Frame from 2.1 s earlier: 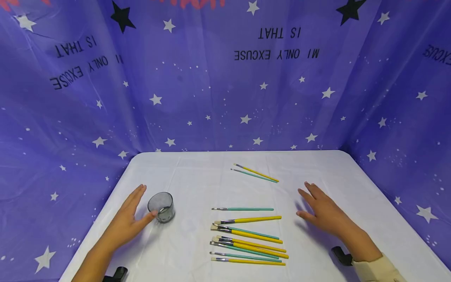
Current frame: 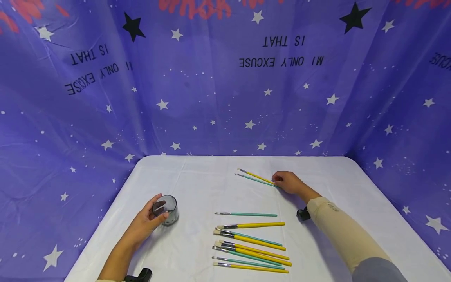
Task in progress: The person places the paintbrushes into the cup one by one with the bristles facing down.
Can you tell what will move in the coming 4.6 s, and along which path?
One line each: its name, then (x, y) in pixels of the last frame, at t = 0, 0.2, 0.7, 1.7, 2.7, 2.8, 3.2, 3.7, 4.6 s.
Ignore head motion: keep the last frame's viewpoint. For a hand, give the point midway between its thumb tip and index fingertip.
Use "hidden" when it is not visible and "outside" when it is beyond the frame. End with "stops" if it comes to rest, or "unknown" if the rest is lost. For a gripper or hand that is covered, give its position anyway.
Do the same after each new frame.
thin yellow paintbrush: (259, 177) (259, 176) (256, 178) (250, 170) (191, 173) (187, 177) (179, 189) (178, 195) (178, 195)
right hand: (274, 183) (274, 184) (275, 180) (259, 153) (204, 154) (200, 159) (190, 177) (196, 183) (257, 181)

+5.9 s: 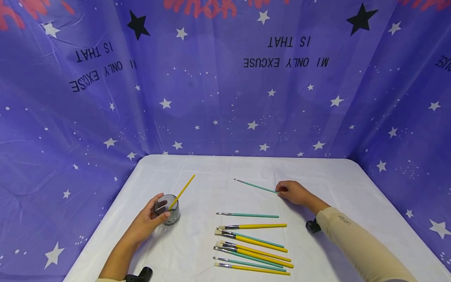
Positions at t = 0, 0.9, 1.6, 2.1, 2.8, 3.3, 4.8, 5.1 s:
thin teal paintbrush: (257, 186) (251, 174) (228, 166) (212, 170) (193, 184) (185, 197) (183, 199) (183, 199)
right hand: (279, 194) (276, 176) (253, 164) (235, 161) (212, 171) (199, 184) (246, 192) (255, 197)

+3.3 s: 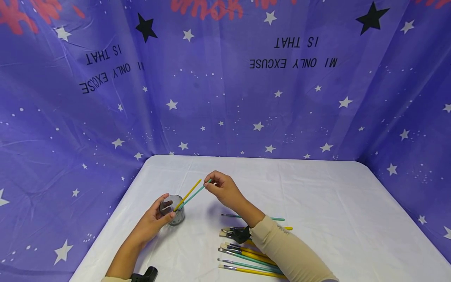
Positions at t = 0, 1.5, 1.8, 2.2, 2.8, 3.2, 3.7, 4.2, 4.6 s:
medium teal paintbrush: (235, 215) (235, 215) (235, 215) (235, 215) (235, 215) (254, 219) (252, 219) (254, 208) (253, 198)
right hand: (204, 185) (251, 194) (260, 199) (271, 208) (278, 219) (279, 221) (278, 217) (274, 201) (271, 189)

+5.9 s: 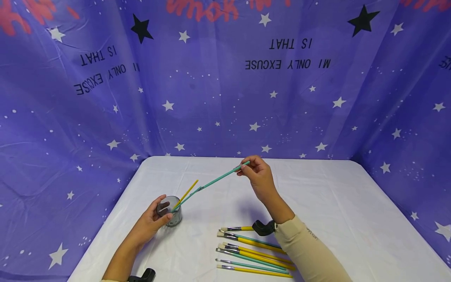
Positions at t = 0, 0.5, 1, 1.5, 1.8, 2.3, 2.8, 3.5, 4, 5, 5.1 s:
medium teal paintbrush: (218, 179) (205, 184) (192, 193) (187, 197) stops
right hand: (241, 166) (226, 170) (208, 179) (197, 188) (197, 192) (226, 193) (254, 200) (278, 214) (283, 223) (283, 230) (283, 230)

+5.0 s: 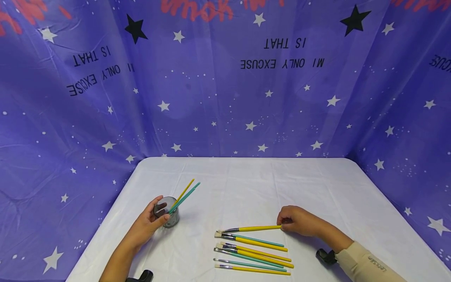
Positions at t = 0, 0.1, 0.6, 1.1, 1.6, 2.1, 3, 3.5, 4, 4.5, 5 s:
thick yellow paintbrush: (252, 229) (252, 229) (251, 225) (246, 217) (237, 207) (227, 199) (207, 183) (198, 187) (186, 193) stops
right hand: (280, 229) (280, 229) (278, 222) (270, 207) (255, 192) (244, 182) (228, 170) (217, 173) (201, 179) (203, 183) (237, 188)

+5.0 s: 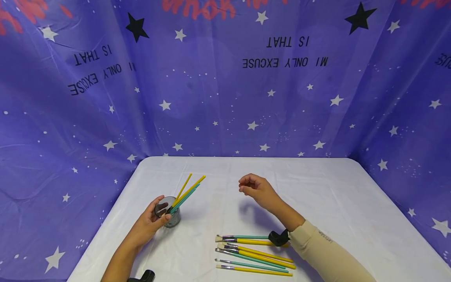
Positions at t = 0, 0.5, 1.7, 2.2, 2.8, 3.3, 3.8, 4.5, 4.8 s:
teal paintbrush: (251, 237) (251, 237) (251, 237) (252, 237) (251, 238) (253, 231) (247, 222) (236, 206) (230, 198)
right hand: (239, 188) (266, 206) (278, 235) (276, 239) (276, 239) (275, 228) (265, 213) (254, 194) (248, 186)

